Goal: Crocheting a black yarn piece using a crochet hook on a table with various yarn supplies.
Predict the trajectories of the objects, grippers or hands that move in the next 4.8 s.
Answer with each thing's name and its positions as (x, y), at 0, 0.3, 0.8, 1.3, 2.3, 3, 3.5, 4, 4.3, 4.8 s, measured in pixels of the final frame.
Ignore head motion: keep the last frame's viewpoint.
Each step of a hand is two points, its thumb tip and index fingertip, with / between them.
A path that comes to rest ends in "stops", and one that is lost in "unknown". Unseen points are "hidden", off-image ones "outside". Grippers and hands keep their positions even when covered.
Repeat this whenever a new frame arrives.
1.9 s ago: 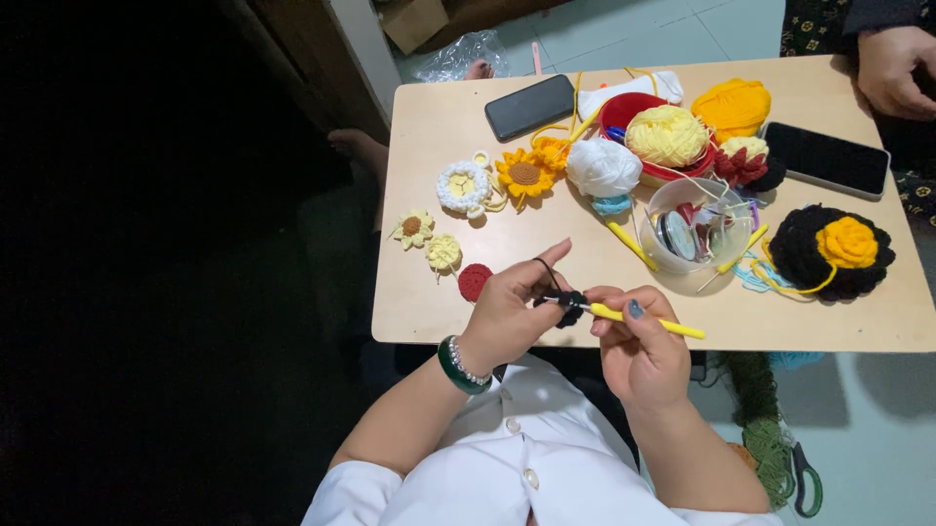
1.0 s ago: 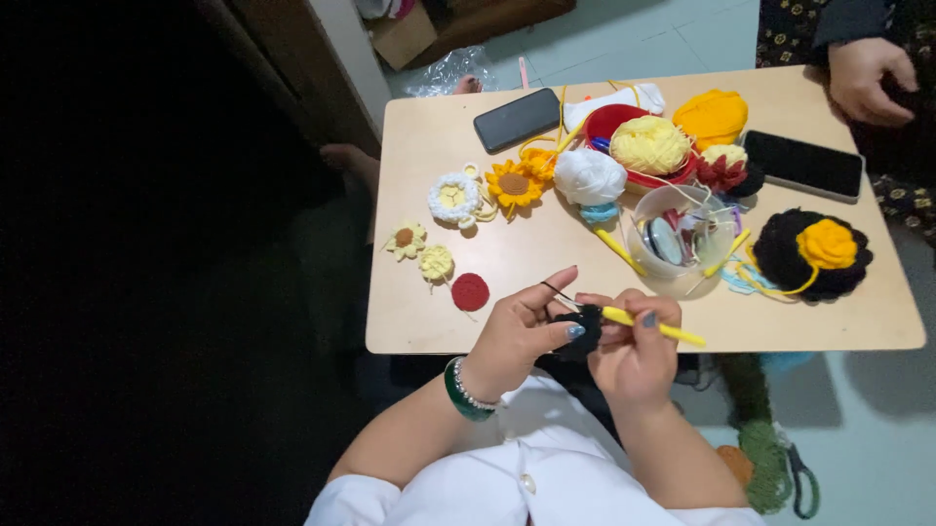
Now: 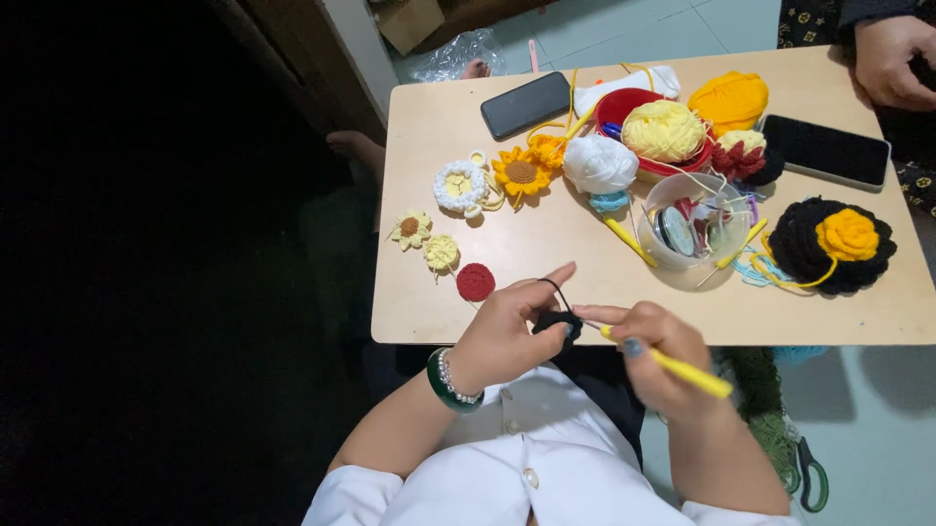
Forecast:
yellow-handled crochet hook: (654, 355) (592, 350) (632, 370) (630, 311) (606, 315) (624, 334) (646, 358) (655, 368) (646, 384) (657, 383)
small black crochet piece: (559, 329) (571, 324) (552, 311) (580, 323) (555, 315) (546, 329) (540, 344) (537, 351) (538, 357) (532, 340)
left hand: (562, 329)/(579, 276) (573, 337)/(569, 266) (544, 317)/(552, 308) (573, 329)/(586, 272) (559, 306)/(552, 249) (550, 321)/(546, 253) (548, 345)/(561, 269) (542, 354)/(572, 282) (543, 353)/(575, 293) (536, 345)/(546, 339)
right hand: (634, 339)/(614, 338) (568, 334)/(568, 336) (604, 367)/(596, 355) (644, 301)/(625, 300) (614, 306)/(597, 296) (624, 332)/(607, 323) (637, 359)/(620, 356) (647, 371)/(624, 370) (638, 390)/(611, 378) (651, 402)/(623, 384)

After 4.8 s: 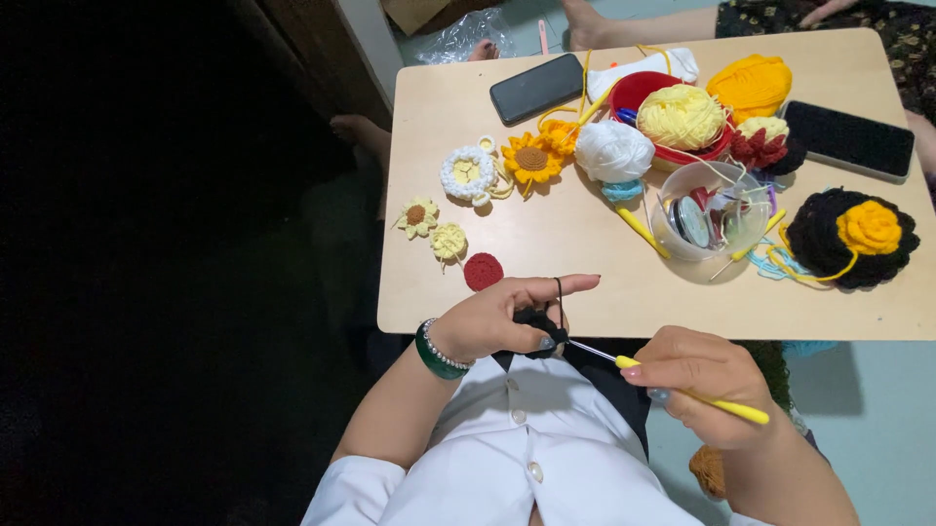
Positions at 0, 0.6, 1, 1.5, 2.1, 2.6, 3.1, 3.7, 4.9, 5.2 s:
yellow-handled crochet hook: (665, 380) (647, 325) (646, 328) (618, 325) (644, 319) (659, 308) (631, 327) (620, 315) (654, 343) (671, 348)
small black crochet piece: (538, 335) (562, 330) (574, 332) (570, 316) (603, 297) (607, 292) (588, 305) (565, 297) (549, 336) (548, 343)
left hand: (541, 340)/(552, 334) (571, 334)/(559, 244) (570, 324)/(550, 238) (564, 316)/(506, 239) (593, 326)/(546, 224) (594, 330)/(578, 244) (589, 329)/(566, 236) (548, 292)/(538, 235) (549, 325)/(545, 329) (541, 334)/(561, 336)
right hand: (659, 399)/(630, 381) (655, 313)/(631, 313) (652, 312)/(629, 313) (637, 325)/(616, 311) (629, 314)/(614, 308) (642, 302)/(625, 295) (622, 321)/(605, 314) (625, 308)/(608, 293) (646, 358)/(634, 341) (662, 367)/(645, 347)

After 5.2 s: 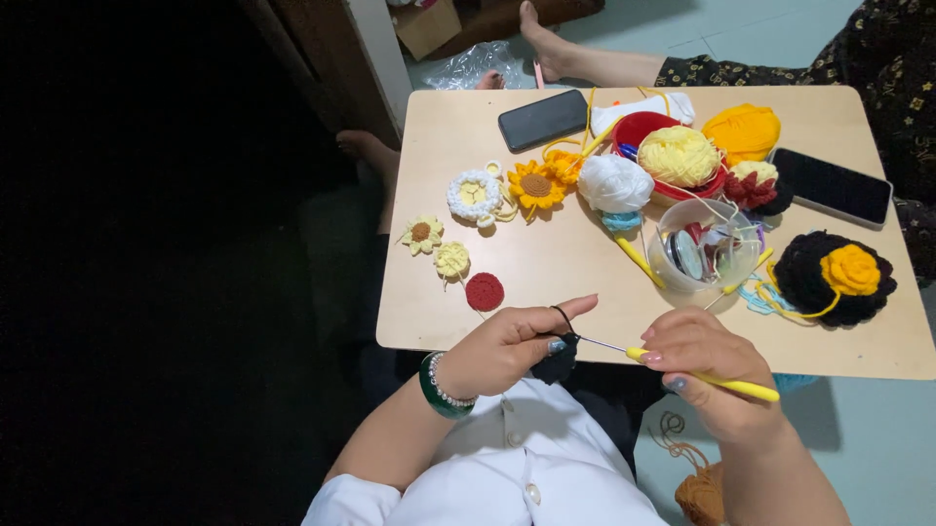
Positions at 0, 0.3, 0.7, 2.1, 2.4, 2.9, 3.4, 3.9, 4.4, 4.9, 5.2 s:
yellow-handled crochet hook: (674, 367) (679, 373) (659, 337) (612, 328) (613, 318) (621, 335) (642, 323) (648, 317) (643, 329) (623, 317) (623, 315)
small black crochet piece: (554, 358) (551, 363) (569, 361) (544, 345) (549, 340) (555, 348) (573, 357) (583, 332) (587, 330) (574, 328) (570, 316)
left hand: (548, 349)/(567, 351) (548, 356)/(582, 353) (562, 348)/(582, 350) (545, 335)/(545, 270) (552, 332)/(543, 265) (548, 337)/(541, 269) (573, 344)/(557, 272) (576, 326)/(548, 248) (583, 322)/(553, 237) (570, 314)/(546, 242) (558, 304)/(535, 236)
right hand: (665, 385)/(649, 365) (672, 393)/(652, 375) (669, 330)/(645, 331) (603, 322)/(594, 323) (613, 306)/(602, 307) (609, 323)/(599, 327) (626, 315)/(621, 320) (647, 307)/(631, 308) (649, 320)/(614, 312) (631, 310)/(618, 302) (630, 311)/(615, 302)

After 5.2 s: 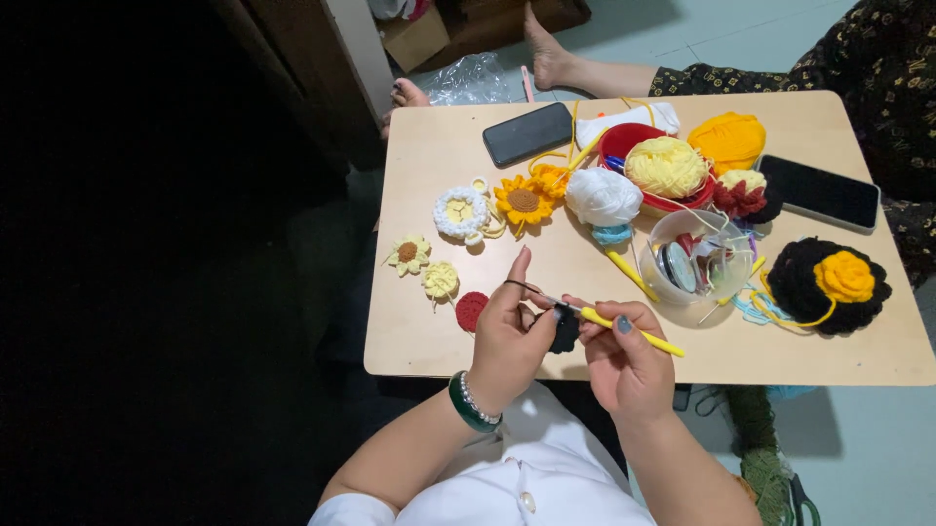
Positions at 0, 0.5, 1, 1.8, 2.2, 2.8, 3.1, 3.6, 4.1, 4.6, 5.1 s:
yellow-handled crochet hook: (614, 326) (612, 321) (627, 338) (631, 329) (651, 336) (605, 386) (587, 373) (619, 385) (630, 336) (631, 338) (654, 352)
small black crochet piece: (562, 329) (565, 330) (569, 347) (585, 337) (579, 355) (581, 345) (572, 347) (555, 331) (581, 339) (573, 348) (565, 340)
left hand: (549, 318)/(523, 250) (550, 326)/(527, 253) (558, 339)/(542, 254) (565, 338)/(557, 263) (559, 343)/(571, 272) (562, 342)/(569, 317) (555, 342)/(579, 309) (540, 323)/(554, 315) (577, 339)/(590, 285) (573, 344)/(564, 264) (565, 333)/(559, 260)
right hand: (621, 322)/(606, 313) (616, 316)/(603, 306) (613, 328)/(599, 323) (625, 320)/(621, 316) (654, 334)/(643, 330) (587, 374)/(584, 357) (567, 363)/(567, 365) (601, 393)/(590, 377) (646, 334)/(628, 323) (643, 328)/(629, 322) (651, 348)/(643, 337)

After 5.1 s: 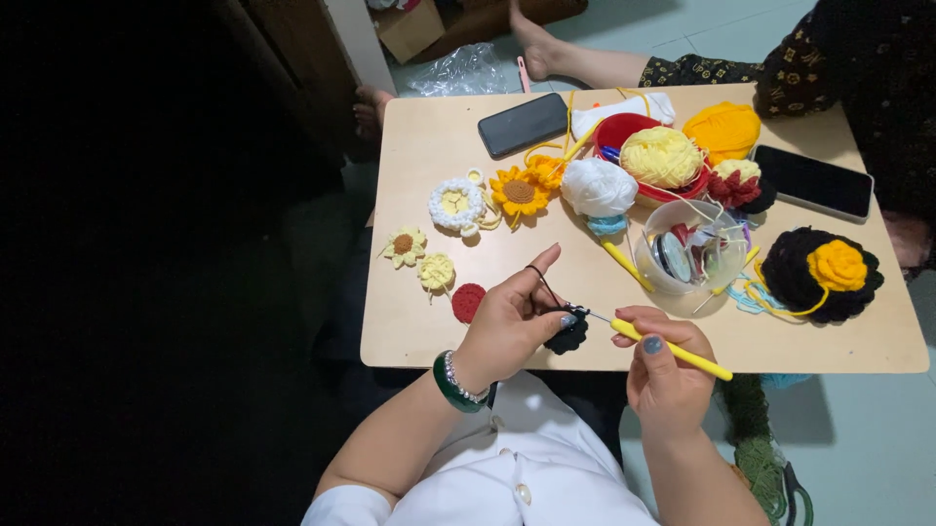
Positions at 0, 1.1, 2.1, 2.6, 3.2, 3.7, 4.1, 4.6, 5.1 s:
yellow-handled crochet hook: (654, 342) (642, 350) (630, 326) (611, 316) (620, 308) (624, 293) (646, 313) (636, 348) (607, 367)
small black crochet piece: (565, 330) (562, 320) (573, 328) (563, 322) (566, 318) (577, 314) (565, 341) (569, 328) (556, 335)
left hand: (564, 323)/(559, 250) (557, 312)/(548, 246) (571, 323)/(549, 244) (562, 316)/(516, 233) (564, 313)/(520, 227) (568, 316)/(543, 239) (556, 339)/(569, 257) (560, 331)/(557, 252) (545, 331)/(560, 256)
right hand: (650, 338)/(643, 327) (630, 356)/(623, 342) (643, 329)/(632, 315) (606, 309)/(597, 306) (613, 301)/(607, 298) (641, 287)/(631, 282) (654, 308)/(647, 306) (617, 329)/(603, 327) (588, 366)/(574, 366)

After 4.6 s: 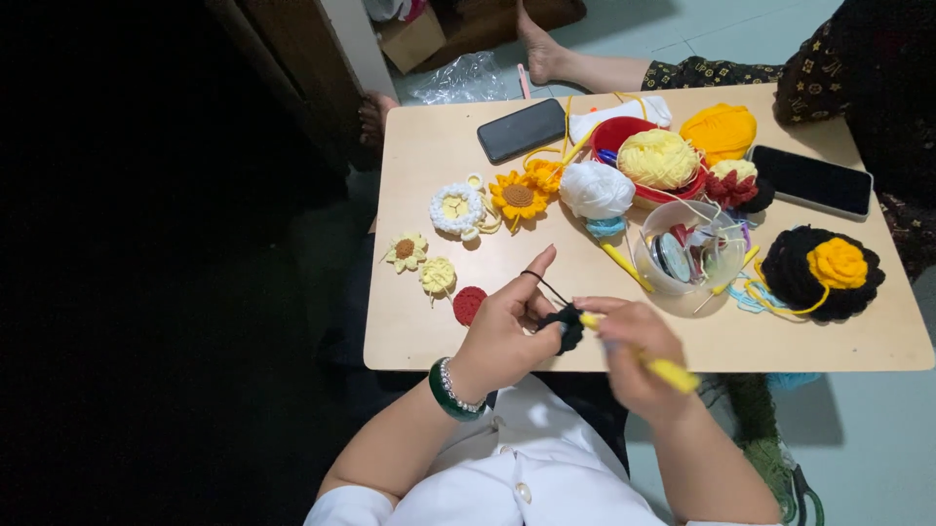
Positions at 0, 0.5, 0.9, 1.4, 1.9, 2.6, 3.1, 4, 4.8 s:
yellow-handled crochet hook: (629, 348) (600, 367) (641, 363) (614, 329) (620, 347) (634, 322) (653, 327) (632, 387) (607, 330)
small black crochet piece: (563, 329) (551, 336) (552, 318) (558, 334) (576, 333) (560, 356) (558, 345) (549, 334) (553, 336)
left hand: (554, 333)/(551, 254) (540, 332)/(553, 258) (537, 320)/(557, 304) (556, 328)/(562, 271) (574, 328)/(562, 264) (556, 352)/(577, 305) (554, 343)/(573, 298) (540, 339)/(572, 308) (556, 334)/(567, 289)
right hand: (611, 329)/(597, 327) (581, 366)/(567, 366) (627, 365)/(620, 360) (626, 326)/(610, 323) (615, 334)/(597, 325) (649, 312)/(642, 312) (648, 323)/(633, 326) (611, 395)/(593, 380) (620, 327)/(602, 317)

